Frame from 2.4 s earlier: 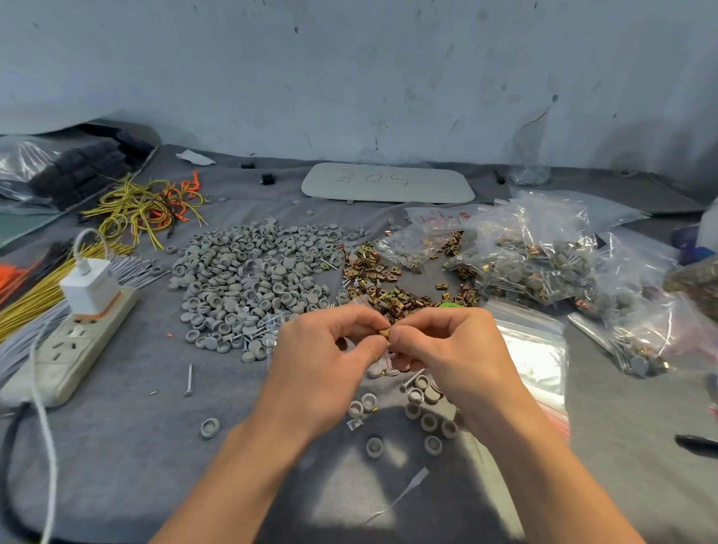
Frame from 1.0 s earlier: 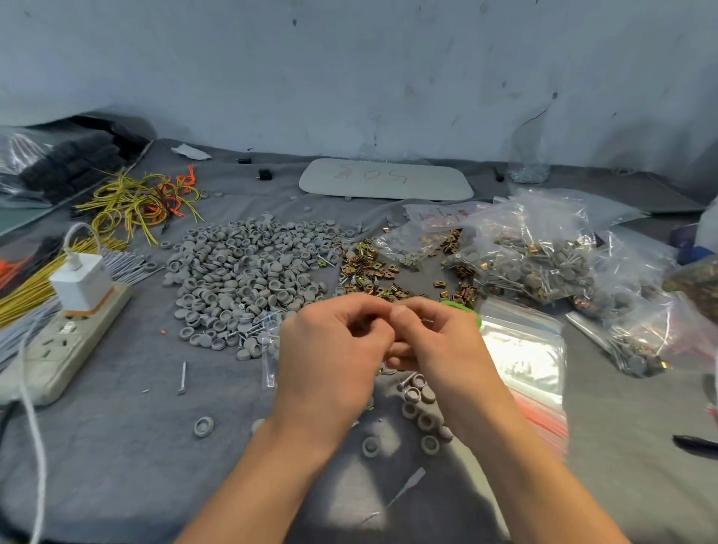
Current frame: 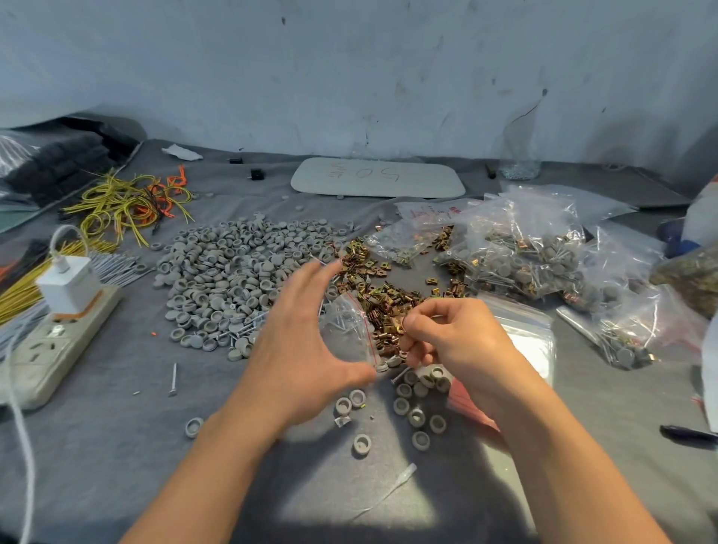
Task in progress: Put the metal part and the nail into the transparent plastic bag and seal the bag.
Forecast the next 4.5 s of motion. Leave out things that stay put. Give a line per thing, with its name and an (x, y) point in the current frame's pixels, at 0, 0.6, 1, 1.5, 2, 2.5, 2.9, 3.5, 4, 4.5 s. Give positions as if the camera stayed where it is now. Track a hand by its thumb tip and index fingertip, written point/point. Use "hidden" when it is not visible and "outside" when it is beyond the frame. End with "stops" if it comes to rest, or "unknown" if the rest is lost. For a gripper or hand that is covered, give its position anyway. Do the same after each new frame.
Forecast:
clear zip bag with red seal: (346, 329) (320, 322) (234, 269) (319, 313) (325, 317) (322, 318) (325, 325) (328, 333) (320, 318) (322, 319)
left hand: (380, 373)/(348, 253) (343, 342)/(328, 296) (269, 263)/(225, 242) (329, 333)/(315, 283) (332, 339)/(320, 283) (329, 339)/(316, 282) (332, 349)/(323, 275) (333, 352)/(334, 272) (333, 336)/(310, 256) (329, 338)/(311, 259)
right hand: (405, 323)/(404, 334) (362, 291)/(346, 293) (380, 342)/(364, 339) (407, 342)/(382, 337) (361, 345)/(359, 340) (365, 344)/(360, 345) (354, 318)/(345, 318) (329, 323)/(318, 336) (395, 352)/(377, 344) (371, 314)/(362, 319)

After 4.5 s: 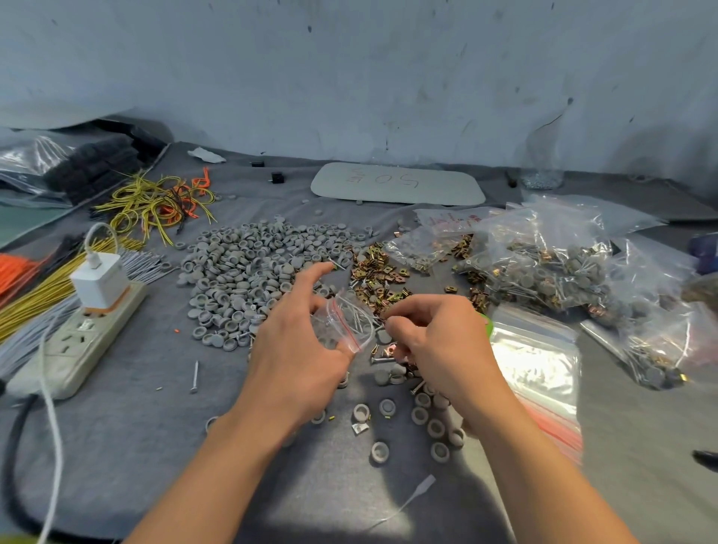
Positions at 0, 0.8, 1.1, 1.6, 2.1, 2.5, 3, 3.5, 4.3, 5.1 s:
clear zip bag with red seal: (342, 323) (344, 323) (338, 323) (340, 323) (345, 326) (341, 331) (336, 318) (338, 322) (333, 311) (332, 313)
left hand: (348, 342)/(334, 263) (341, 341)/(333, 264) (336, 344)/(329, 265) (335, 343)/(329, 263) (338, 346)/(335, 270) (346, 352)/(343, 273) (345, 338)/(331, 262) (339, 343)/(332, 266) (341, 333)/(319, 259) (341, 334)/(319, 256)
right hand: (391, 321)/(382, 325) (401, 330)/(381, 312) (406, 330)/(383, 327) (386, 320)/(380, 327) (380, 330)/(373, 324) (362, 320)/(349, 307) (369, 356)/(362, 356) (385, 358)/(368, 352) (418, 340)/(400, 342) (414, 324)/(395, 325)

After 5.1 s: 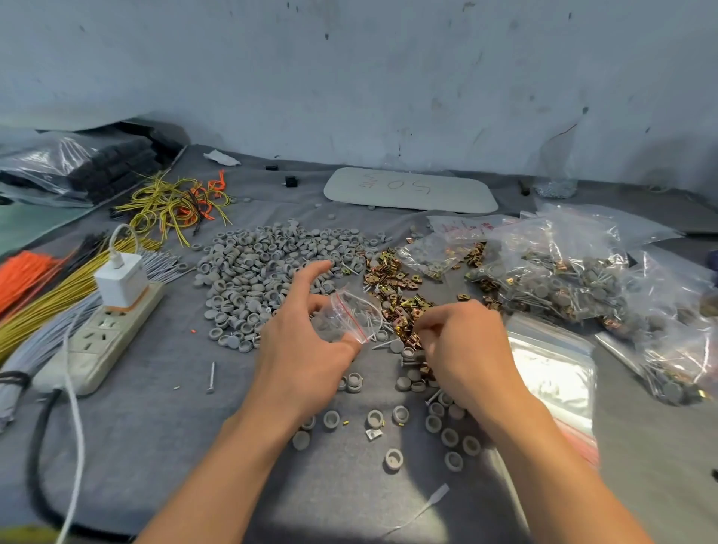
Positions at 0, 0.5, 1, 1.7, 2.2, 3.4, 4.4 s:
clear zip bag with red seal: (348, 319) (339, 319) (352, 326) (348, 318) (351, 341) (351, 358) (355, 364)
left hand: (355, 339)/(336, 262) (338, 341)/(324, 266) (356, 344)/(336, 265) (370, 348)/(342, 255) (335, 302)/(340, 297) (344, 312)/(344, 302) (357, 311)/(357, 305)
right hand: (427, 331)/(409, 331) (408, 341)/(381, 338) (394, 312)/(392, 298) (356, 325)/(354, 294) (379, 307)/(382, 291) (375, 308)/(373, 310) (368, 316)/(371, 313)

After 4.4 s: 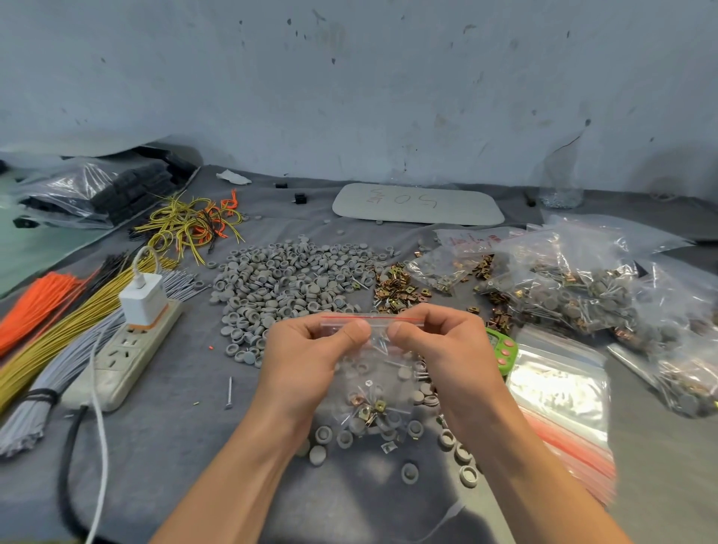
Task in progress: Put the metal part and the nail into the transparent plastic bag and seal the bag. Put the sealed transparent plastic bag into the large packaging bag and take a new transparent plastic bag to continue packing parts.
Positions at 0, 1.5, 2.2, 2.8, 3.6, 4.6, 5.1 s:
clear zip bag with red seal: (368, 379) (402, 334) (448, 309) (587, 261) stops
clear zip bag with red seal: (560, 395) (560, 395) (560, 395) (560, 395) (565, 393) (571, 405) (588, 403)
left hand: (370, 327)/(371, 321) (384, 375)/(392, 358) (452, 335)/(453, 324) (576, 309)/(513, 235) (565, 431)/(576, 423) (556, 427)/(563, 424) (549, 358)/(554, 370)
right hand: (382, 332)/(384, 330) (405, 321)/(396, 321) (462, 341)/(460, 336) (596, 310)/(643, 282) (561, 407)/(546, 348) (580, 425)/(554, 378) (583, 396)/(577, 391)

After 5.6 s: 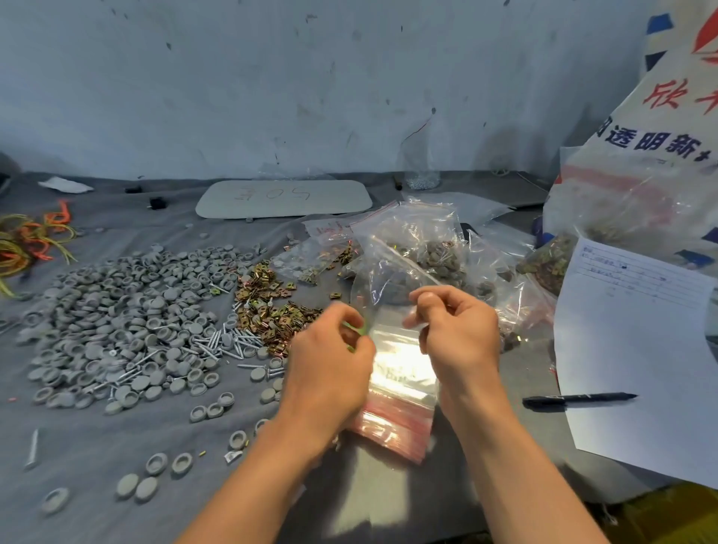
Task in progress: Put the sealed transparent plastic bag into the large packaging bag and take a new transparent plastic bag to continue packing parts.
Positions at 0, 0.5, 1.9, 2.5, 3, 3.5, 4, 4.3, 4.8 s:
clear zip bag with red seal: (398, 286) (283, 404) (118, 387) (88, 361) (68, 366) (98, 367) (39, 347) (63, 354) (91, 349)
left hand: (370, 333)/(368, 321) (290, 360)/(295, 326) (196, 387)/(177, 389) (121, 356)/(102, 366) (104, 361)/(82, 351) (157, 366)/(173, 342) (184, 391)/(179, 360) (213, 366)/(194, 372) (211, 370)/(188, 378)
right hand: (424, 298)/(408, 300) (309, 348)/(326, 375) (170, 363)/(172, 387) (195, 336)/(196, 345) (183, 346)/(186, 374) (177, 353)/(158, 366) (163, 351)/(166, 328) (178, 338)/(173, 354) (194, 398)/(158, 344)

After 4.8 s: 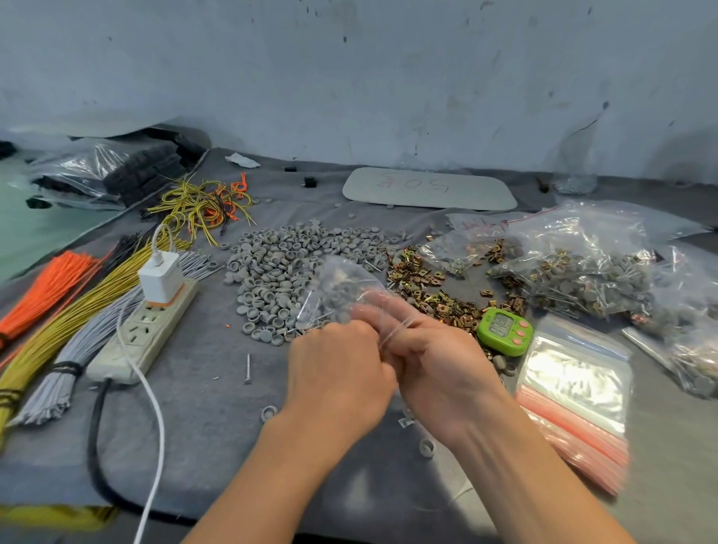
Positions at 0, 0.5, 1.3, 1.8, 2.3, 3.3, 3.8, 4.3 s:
clear zip bag with red seal: (350, 297) (353, 294) (350, 341) (361, 342) (355, 333) (341, 325) (334, 335) (322, 314)
left hand: (397, 339)/(370, 341) (368, 355)/(406, 297) (356, 379)/(364, 296) (354, 377)/(386, 286) (367, 356)/(377, 310) (347, 344)/(345, 297) (353, 355)/(344, 316) (342, 333)/(327, 297)
right hand: (384, 361)/(359, 305) (391, 313)/(370, 318) (388, 368)/(388, 373) (365, 331)/(354, 323) (351, 347)/(335, 337) (364, 369)/(358, 363) (351, 334)/(352, 338) (386, 338)/(375, 333)

